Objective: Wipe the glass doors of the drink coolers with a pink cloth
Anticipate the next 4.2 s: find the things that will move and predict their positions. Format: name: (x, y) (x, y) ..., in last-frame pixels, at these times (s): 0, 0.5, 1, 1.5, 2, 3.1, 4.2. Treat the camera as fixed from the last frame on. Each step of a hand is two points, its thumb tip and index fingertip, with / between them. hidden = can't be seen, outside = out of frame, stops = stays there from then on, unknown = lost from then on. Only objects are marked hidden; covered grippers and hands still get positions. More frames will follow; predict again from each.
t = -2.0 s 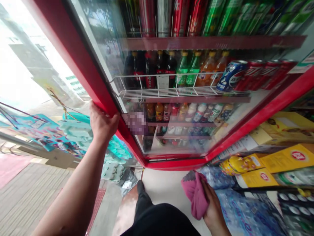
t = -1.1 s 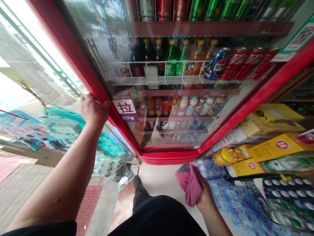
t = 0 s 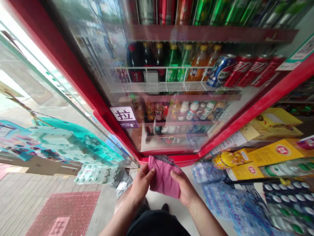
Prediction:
pink cloth: (164, 177) (131, 133) (90, 36) outside (87, 17) outside outside
left hand: (156, 168)/(158, 166) (118, 132)/(124, 128) (114, 64)/(96, 40) (104, 5)/outside (120, 44)/outside (165, 20)/outside (197, 6)/outside
right hand: (172, 170)/(164, 167) (137, 135)/(141, 131) (101, 42)/(104, 44) (112, 52)/(100, 28) (126, 68)/(119, 50) (174, 79)/(171, 72) (224, 33)/outside

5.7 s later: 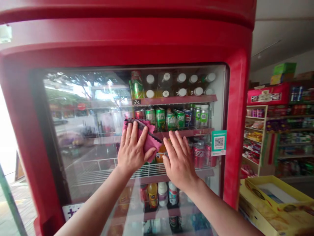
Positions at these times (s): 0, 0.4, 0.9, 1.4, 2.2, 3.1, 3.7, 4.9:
pink cloth: (140, 138) (135, 116) (157, 105) (180, 110) (209, 103) (189, 139) (141, 144) (98, 154)
left hand: (153, 147)/(144, 126) (152, 122)/(135, 102) (172, 116)/(162, 91) (193, 125)/(190, 101) (224, 114)/(222, 91) (198, 145)/(191, 128) (154, 145)/(136, 133) (117, 156)/(97, 143)
right hand: (166, 153)/(164, 138) (181, 151)/(181, 134) (191, 154)/(193, 137) (203, 160)/(205, 144) (222, 169)/(223, 152) (225, 176)/(228, 158) (204, 173)/(208, 156) (156, 180)/(159, 162)

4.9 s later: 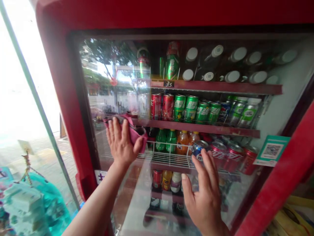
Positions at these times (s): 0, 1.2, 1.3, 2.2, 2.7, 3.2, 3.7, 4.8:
pink cloth: (127, 132) (110, 150) (126, 155) (154, 160) (167, 161) (161, 157) (221, 164) (246, 185)
left hand: (142, 138)/(126, 121) (126, 159)/(112, 143) (138, 164)/(127, 147) (164, 170)/(160, 154) (178, 171)/(174, 156) (172, 168)/(164, 151) (227, 176)/(230, 159) (254, 194)/(271, 185)
right hand: (186, 174)/(193, 156) (156, 187)/(164, 171) (150, 188)/(158, 171) (182, 195)/(186, 176) (202, 185)/(210, 167) (219, 192)/(231, 175) (244, 207)/(257, 189) (279, 222)/(291, 204)

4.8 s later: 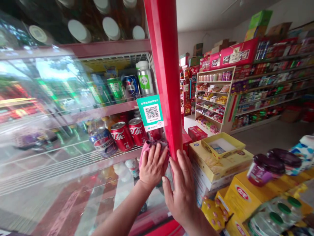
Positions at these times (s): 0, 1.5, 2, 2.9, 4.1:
pink cloth: (154, 154) (150, 149) (62, 150) (38, 176) outside
left hand: (165, 157)/(167, 145) (163, 155)/(160, 139) (98, 145)/(45, 140) (70, 174)/(20, 171) outside
right hand: (167, 176)/(171, 157) (163, 182)/(165, 165) (144, 185)/(142, 168) (95, 194)/(95, 175) (17, 217)/(5, 200)

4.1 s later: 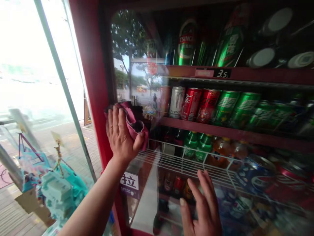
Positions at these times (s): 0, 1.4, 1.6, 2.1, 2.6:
pink cloth: (130, 123) (180, 113) (259, 153) outside (297, 197)
left hand: (146, 135)/(124, 113) (200, 121)/(172, 97) (263, 176)/(282, 146) outside (313, 231)/outside
right hand: (185, 198)/(189, 181) (249, 215)/(256, 196) (257, 220)/(262, 201) outside/(307, 230) outside

